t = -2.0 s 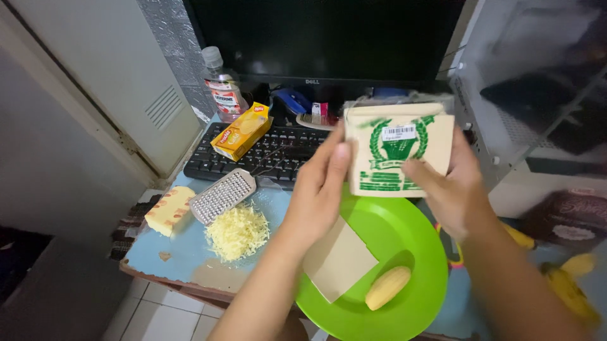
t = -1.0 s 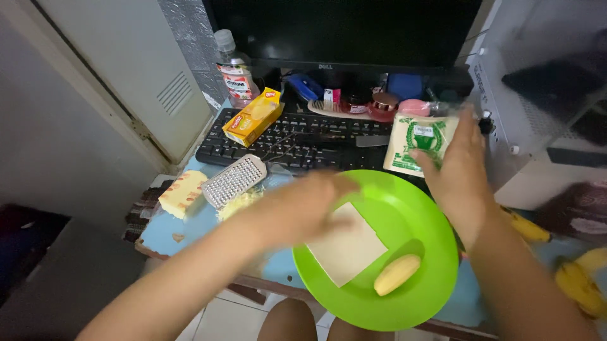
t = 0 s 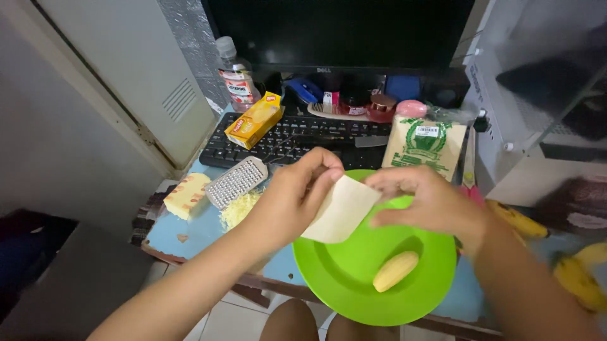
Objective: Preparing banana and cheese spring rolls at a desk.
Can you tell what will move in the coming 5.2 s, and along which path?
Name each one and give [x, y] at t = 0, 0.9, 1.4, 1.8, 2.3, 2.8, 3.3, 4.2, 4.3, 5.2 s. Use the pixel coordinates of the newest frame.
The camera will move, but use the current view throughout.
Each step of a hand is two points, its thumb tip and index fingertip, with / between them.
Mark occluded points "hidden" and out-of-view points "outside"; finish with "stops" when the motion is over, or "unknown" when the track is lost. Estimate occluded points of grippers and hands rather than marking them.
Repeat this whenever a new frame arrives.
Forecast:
square spring roll wrapper sheet: [340, 209] [355, 183] [370, 238] [368, 240] [355, 246] stops
black-handled knife: [347, 142] [347, 142] [347, 142] [347, 142] [347, 146] [308, 138] [258, 277] [329, 304] [332, 305] [363, 304]
peeled banana: [396, 271] [396, 271] [396, 271] [396, 271] [396, 271] [396, 271] [382, 275] [387, 268] [386, 270] [408, 278]
left hand: [339, 182]/[337, 178] [340, 187]/[348, 180] [338, 264]/[362, 253] [341, 273]/[348, 259] [334, 152]/[338, 132] [294, 156]/[301, 139] [256, 309]/[260, 281] [310, 325]/[328, 289] [313, 327]/[332, 291] [342, 321]/[359, 288]
right hand: [374, 214]/[361, 187] [384, 186]/[374, 166] [416, 143]/[413, 142] [417, 144]/[416, 117] [423, 134]/[427, 120] [428, 150]/[432, 130] [391, 298]/[368, 266] [393, 276]/[390, 245] [393, 277]/[390, 247] [414, 285]/[407, 252]

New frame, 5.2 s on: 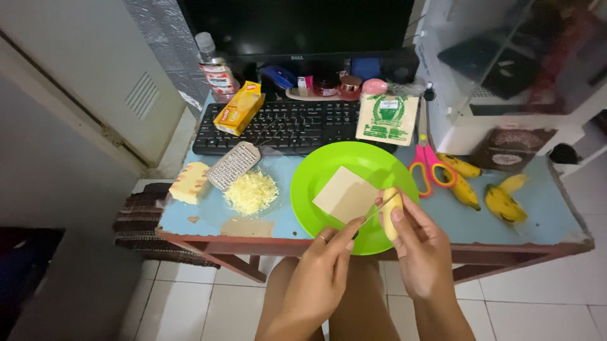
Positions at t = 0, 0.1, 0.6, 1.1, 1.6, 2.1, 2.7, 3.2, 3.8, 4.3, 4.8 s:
black-handled knife: [365, 222] [371, 222] [378, 223] [372, 222] [374, 222] [365, 209] [385, 228] [386, 227] [386, 222] [382, 219] [379, 217]
peeled banana: [392, 213] [396, 214] [399, 216] [408, 220] [417, 221] [420, 220] [407, 220] [405, 220] [405, 219] [412, 220] [420, 221]
left hand: [349, 244]/[358, 218] [354, 245]/[363, 217] [361, 241]/[367, 217] [357, 226]/[368, 213] [356, 222]/[371, 217] [353, 216]/[365, 208] [367, 248]/[379, 224] [366, 253]/[378, 226] [367, 251]/[378, 222] [365, 226]/[375, 210] [363, 220]/[374, 214]
right hand: [398, 211]/[390, 190] [403, 212]/[394, 191] [411, 214]/[399, 197] [424, 216]/[407, 204] [435, 217]/[416, 203] [439, 214]/[420, 200] [420, 216]/[408, 199] [416, 216]/[408, 197] [417, 214]/[407, 195] [428, 213]/[413, 198] [438, 216]/[422, 200]

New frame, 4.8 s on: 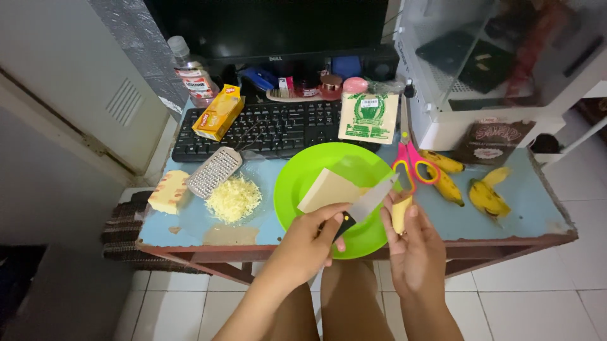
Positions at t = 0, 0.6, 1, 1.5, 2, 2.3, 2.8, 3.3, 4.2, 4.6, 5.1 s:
black-handled knife: [354, 214] [361, 220] [364, 220] [364, 217] [360, 218] [359, 217] [346, 212] [343, 214] [347, 218] [374, 238] [373, 229]
peeled banana: [401, 214] [390, 213] [388, 211] [387, 211] [383, 210] [378, 211] [404, 213] [391, 214] [428, 207] [400, 200] [390, 205]
left hand: [341, 217]/[352, 210] [342, 244]/[352, 216] [345, 249]/[356, 220] [346, 249]/[357, 218] [346, 238]/[351, 211] [346, 231]/[351, 208] [334, 229]/[342, 207] [331, 243]/[346, 210] [332, 246]/[350, 212] [356, 256]/[369, 232] [357, 257]/[366, 231]
right hand: [416, 209]/[401, 194] [398, 209]/[393, 187] [397, 207]/[387, 187] [396, 209]/[391, 188] [399, 210]/[391, 191] [389, 213]/[391, 193] [417, 214]/[418, 198] [404, 212]/[404, 195] [437, 208]/[424, 187] [419, 208]/[398, 192] [403, 213]/[392, 194]

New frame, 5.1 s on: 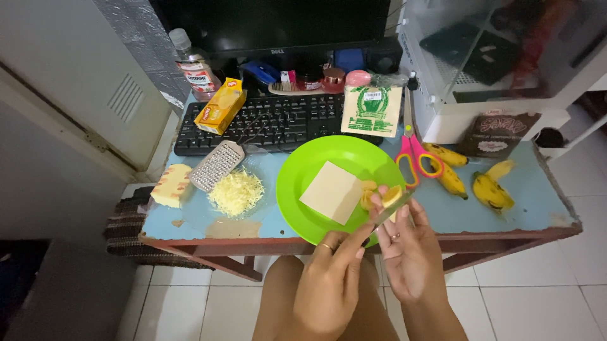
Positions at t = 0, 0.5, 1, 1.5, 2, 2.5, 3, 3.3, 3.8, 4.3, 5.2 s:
black-handled knife: [376, 224] [377, 222] [373, 219] [371, 215] [361, 205] [358, 202] [362, 214] [372, 216] [381, 227] [382, 220] [356, 193]
peeled banana: [393, 201] [396, 198] [392, 201] [391, 203] [417, 207] [408, 211] [414, 204] [417, 199] [401, 198] stops
left hand: [359, 252]/[368, 227] [357, 252]/[367, 226] [356, 247]/[365, 220] [355, 241]/[363, 214] [346, 224]/[351, 205] [347, 224]/[351, 200] [341, 244]/[358, 212] [354, 240]/[363, 211] [365, 250]/[375, 224] [366, 242]/[377, 214] [342, 220]/[355, 192]
right hand: [406, 208]/[395, 190] [405, 208]/[397, 186] [403, 206]/[392, 188] [401, 206]/[388, 189] [423, 213]/[422, 188] [410, 236]/[384, 195] [420, 229]/[403, 188] [425, 207]/[422, 185] [407, 207]/[400, 185] [407, 206]/[396, 187] [405, 228]/[370, 192]

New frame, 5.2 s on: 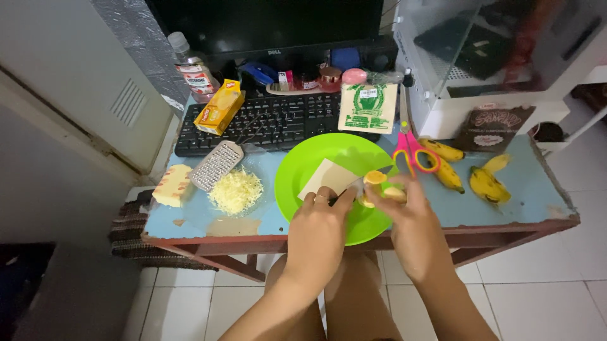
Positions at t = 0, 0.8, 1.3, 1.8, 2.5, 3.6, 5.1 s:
black-handled knife: [352, 189] [369, 216] [376, 227] [379, 224] [367, 190] [338, 164] [284, 183]
peeled banana: [394, 195] [400, 191] [395, 197] [393, 198] [393, 160] [387, 140] hidden
left hand: [339, 216]/[351, 189] [345, 244]/[354, 216] [356, 245]/[368, 223] [358, 246]/[369, 220] [355, 181]/[371, 181] [325, 165]/[342, 173] [269, 198]/[285, 182]
right hand: [401, 224]/[366, 189] [404, 198]/[400, 185] [400, 201]/[394, 189] [399, 204]/[393, 190] [408, 172]/[398, 154] [390, 145]/[386, 137] [360, 171]/[353, 155]

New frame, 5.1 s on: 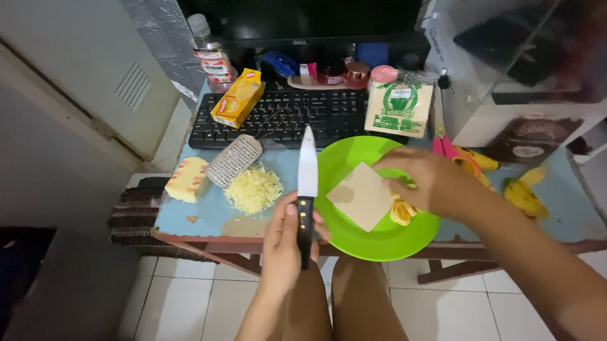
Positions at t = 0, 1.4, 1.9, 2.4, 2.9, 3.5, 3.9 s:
square spring roll wrapper sheet: [361, 196] [358, 200] [361, 197] [362, 195] [352, 168] [360, 162] [342, 174]
black-handled knife: [306, 194] [294, 118] [294, 125] stops
left hand: [287, 207]/[304, 190] [287, 127]/[281, 112] [284, 132]/[284, 117] [325, 155]/[328, 133] [342, 169]/[336, 150] [340, 159]/[334, 136] [330, 160]/[330, 135]
right hand: [386, 183]/[377, 163] [359, 177]/[357, 160] [359, 160]/[361, 158] [358, 171]/[352, 157] [372, 147]/[366, 135] [369, 156]/[367, 143] [382, 176]/[377, 160]

